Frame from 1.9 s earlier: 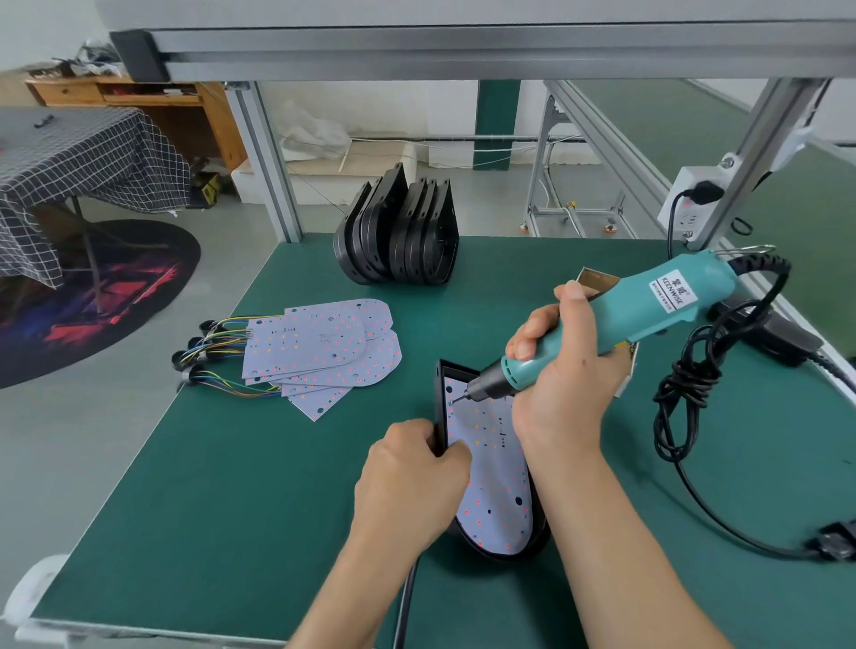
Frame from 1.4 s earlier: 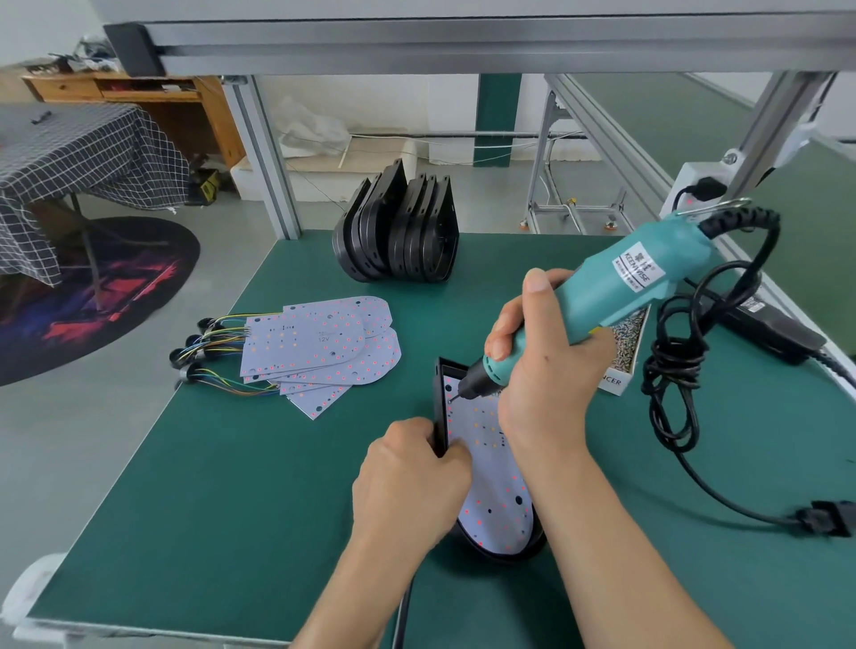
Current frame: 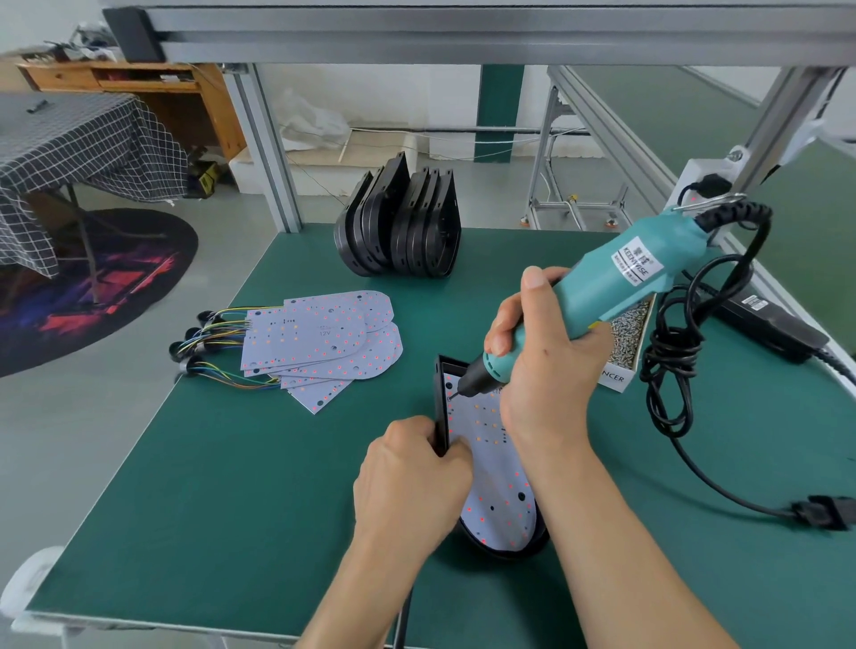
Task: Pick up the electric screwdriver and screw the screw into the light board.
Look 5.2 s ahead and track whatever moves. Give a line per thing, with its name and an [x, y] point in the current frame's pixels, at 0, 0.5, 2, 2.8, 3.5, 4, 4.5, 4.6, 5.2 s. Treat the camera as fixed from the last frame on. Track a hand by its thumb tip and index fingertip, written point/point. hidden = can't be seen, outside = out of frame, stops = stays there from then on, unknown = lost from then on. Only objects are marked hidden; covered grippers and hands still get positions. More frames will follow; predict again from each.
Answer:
teal electric screwdriver: [595, 293] [597, 285] [718, 350] [701, 357] [720, 359] [720, 360] [721, 362] [718, 365] [721, 397]
small silver screw: hidden hidden [393, 466] [437, 441] [485, 414] [489, 410] [488, 410] [491, 412] [501, 460]
left hand: [452, 433]/[422, 462] [456, 437]/[421, 462] [363, 358]/[374, 353] [399, 441]/[402, 449] [481, 419]/[476, 408] [484, 417]/[484, 403] [485, 417]/[487, 410] [486, 414]/[486, 406] [528, 441]/[510, 403]
right hand: [527, 271]/[531, 290] [530, 261]/[536, 273] [703, 291]/[686, 307] [680, 303]/[668, 318] [727, 302]/[701, 313] unknown

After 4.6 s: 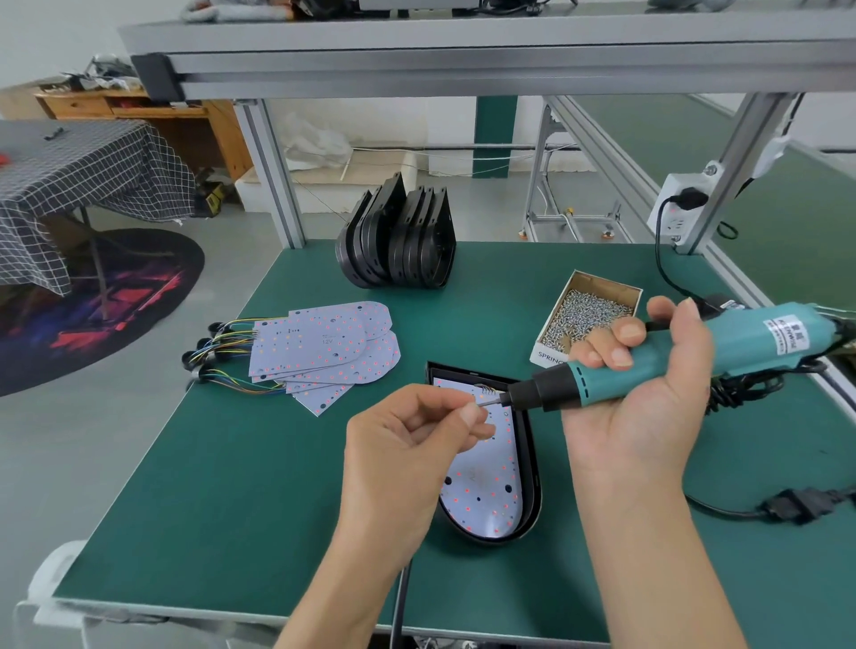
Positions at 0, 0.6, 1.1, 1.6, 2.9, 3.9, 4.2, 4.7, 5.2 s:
teal electric screwdriver: [671, 357] [681, 389] [671, 426] [659, 433] [663, 445] [646, 434] [659, 424] [627, 412] [571, 433]
black housing with fitted light board: [484, 456] [484, 456] [484, 456] [481, 453] [482, 451] [481, 453] [487, 449] [473, 455] [446, 438]
small silver screw: [476, 405] [487, 450] [495, 484] [484, 501] [486, 506] [483, 507] hidden hidden hidden
left hand: [472, 408]/[471, 399] [508, 430]/[493, 397] [449, 455]/[420, 467] [444, 462]/[435, 465] [444, 458]/[437, 461] [443, 457]/[431, 468] [450, 457]/[436, 468] [434, 456]/[420, 467] [407, 447]/[411, 444]
right hand: [680, 308]/[662, 318] [687, 329]/[666, 338] [651, 377]/[638, 387] [623, 388]/[617, 397] [603, 406]/[606, 419] [582, 398]/[582, 408] [606, 386]/[597, 393] [596, 377]/[594, 385] [548, 441]/[578, 432]

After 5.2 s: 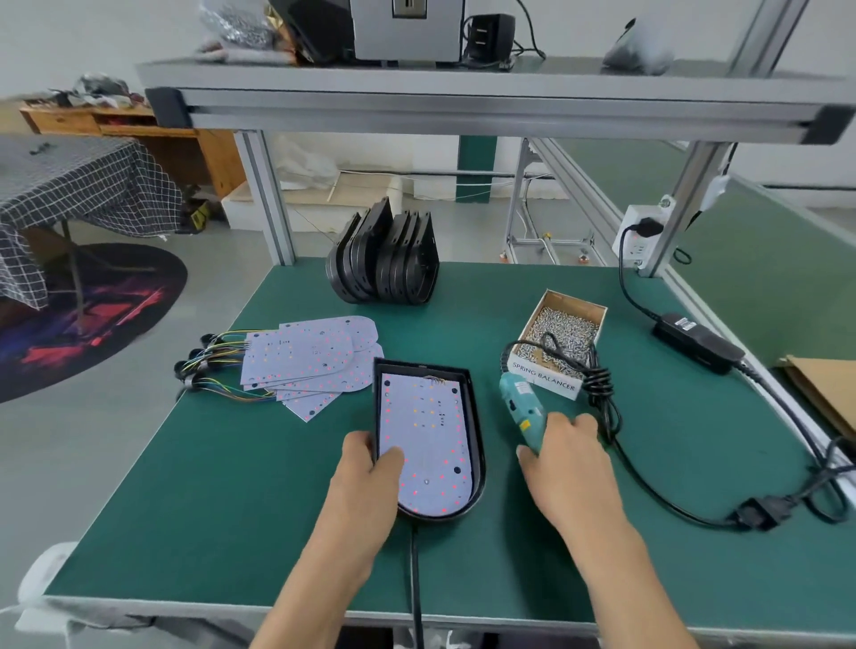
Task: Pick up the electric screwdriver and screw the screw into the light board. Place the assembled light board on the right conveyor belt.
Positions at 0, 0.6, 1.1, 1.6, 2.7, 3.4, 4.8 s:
teal electric screwdriver: [542, 435] [533, 442] [546, 463] stops
black housing with fitted light board: [428, 436] [425, 339] [402, 242] [337, 249] [481, 326] outside outside
left hand: [392, 448]/[396, 444] [389, 368]/[397, 338] [382, 287]/[378, 276] [299, 281]/[334, 271] [441, 343]/[470, 314] outside outside
right hand: [521, 443]/[549, 435] [518, 437]/[541, 427] [417, 538]/[418, 506] [656, 404]/[624, 363] [525, 292]/[546, 314] outside outside

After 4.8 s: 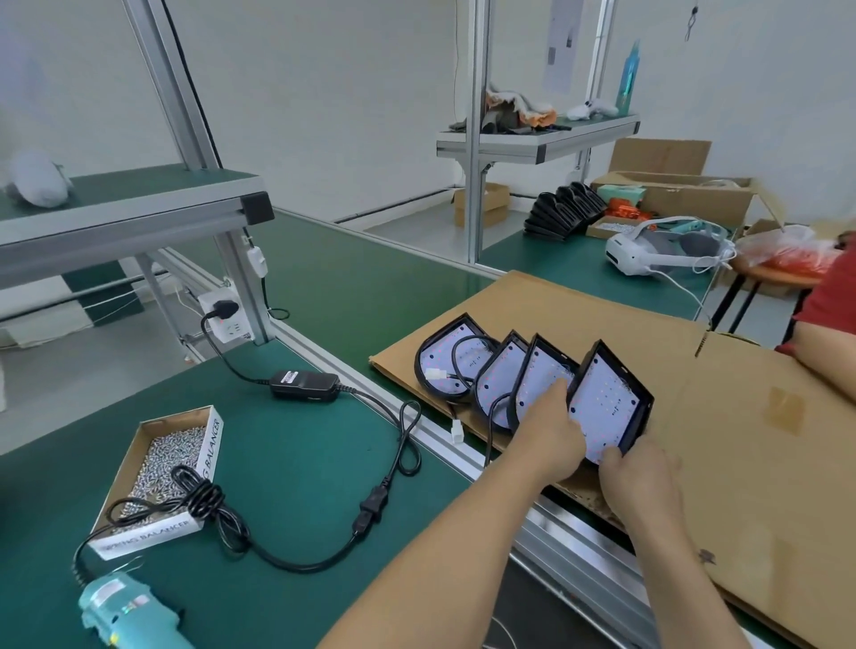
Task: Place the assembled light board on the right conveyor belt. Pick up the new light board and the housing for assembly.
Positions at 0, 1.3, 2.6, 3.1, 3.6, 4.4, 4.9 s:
left hand: [567, 419]/[557, 381] outside outside outside outside outside outside
right hand: [619, 453]/[628, 466] outside outside outside outside outside outside

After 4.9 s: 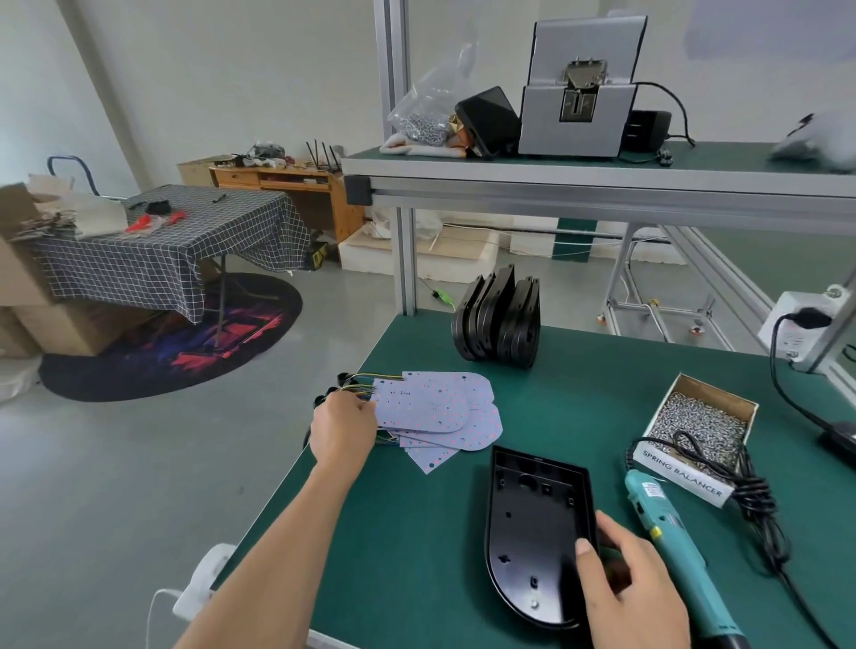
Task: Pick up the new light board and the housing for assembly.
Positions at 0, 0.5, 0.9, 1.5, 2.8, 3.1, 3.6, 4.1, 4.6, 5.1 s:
empty black plastic housing: [539, 535] [537, 533] [533, 553] [533, 553] [534, 533] [531, 539] [523, 503] [537, 474] [623, 351] [663, 308]
white LED light board with cable: [420, 404] [367, 332] [426, 376] [630, 599] outside [645, 645] [608, 623] [644, 623] [657, 517] [737, 496]
left hand: [358, 413]/[356, 427] [308, 358]/[325, 363] [330, 349]/[334, 368] [402, 494]/[356, 440] [515, 379]/[524, 426] [521, 408]/[526, 450] [518, 410]/[503, 427] [453, 377]/[516, 378] [485, 478]/[501, 512] [492, 454]/[459, 362]
right hand: [573, 544]/[584, 512] [576, 544]/[587, 512] [577, 465]/[573, 422] [565, 426]/[564, 456] [584, 531]/[621, 540] [578, 525]/[613, 523] [558, 472]/[595, 512] [588, 455]/[617, 501] [666, 356]/[650, 365] [723, 314]/[735, 336]

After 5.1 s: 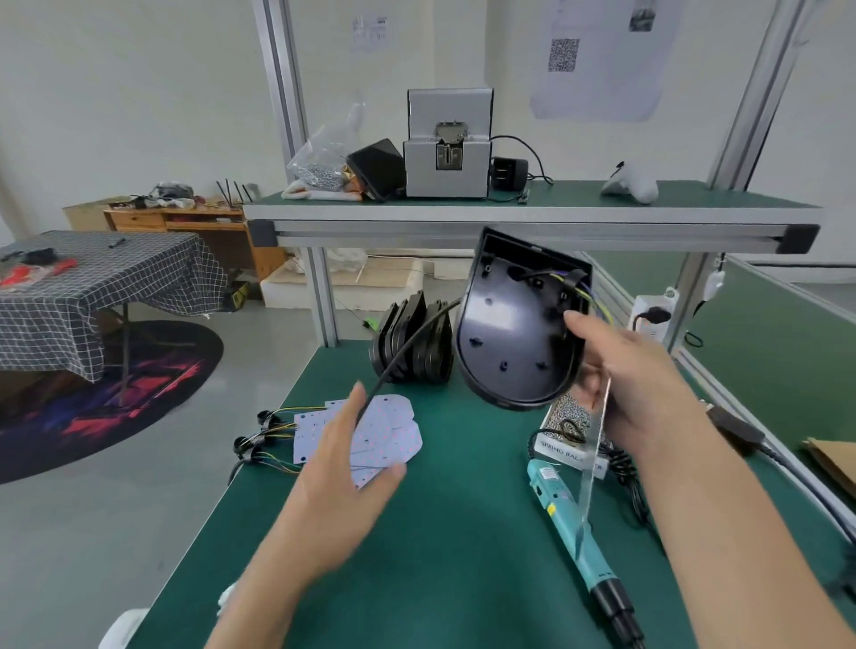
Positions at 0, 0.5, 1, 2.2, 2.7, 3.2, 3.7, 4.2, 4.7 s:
empty black plastic housing: [522, 318] [481, 380] [472, 425] [435, 469] [438, 479] [432, 477] [439, 479] stops
white LED light board with cable: [591, 462] [562, 516] [534, 541] [494, 535] [491, 533] [479, 516] [486, 514] [486, 530] [508, 542]
left hand: [399, 461]/[363, 383] [466, 363]/[458, 337] [392, 358]/[465, 378] [437, 437]/[447, 420] [444, 452]/[443, 428] [436, 459]/[441, 431] [443, 464]/[447, 432] [444, 467]/[450, 402] [438, 468]/[446, 428]
right hand: [560, 319]/[569, 335] [518, 375]/[520, 395] [504, 403]/[492, 416] [457, 411]/[460, 402] [438, 420]/[435, 418] [442, 411]/[430, 396] [448, 416]/[426, 407] [450, 410]/[441, 416] [459, 414]/[445, 412]

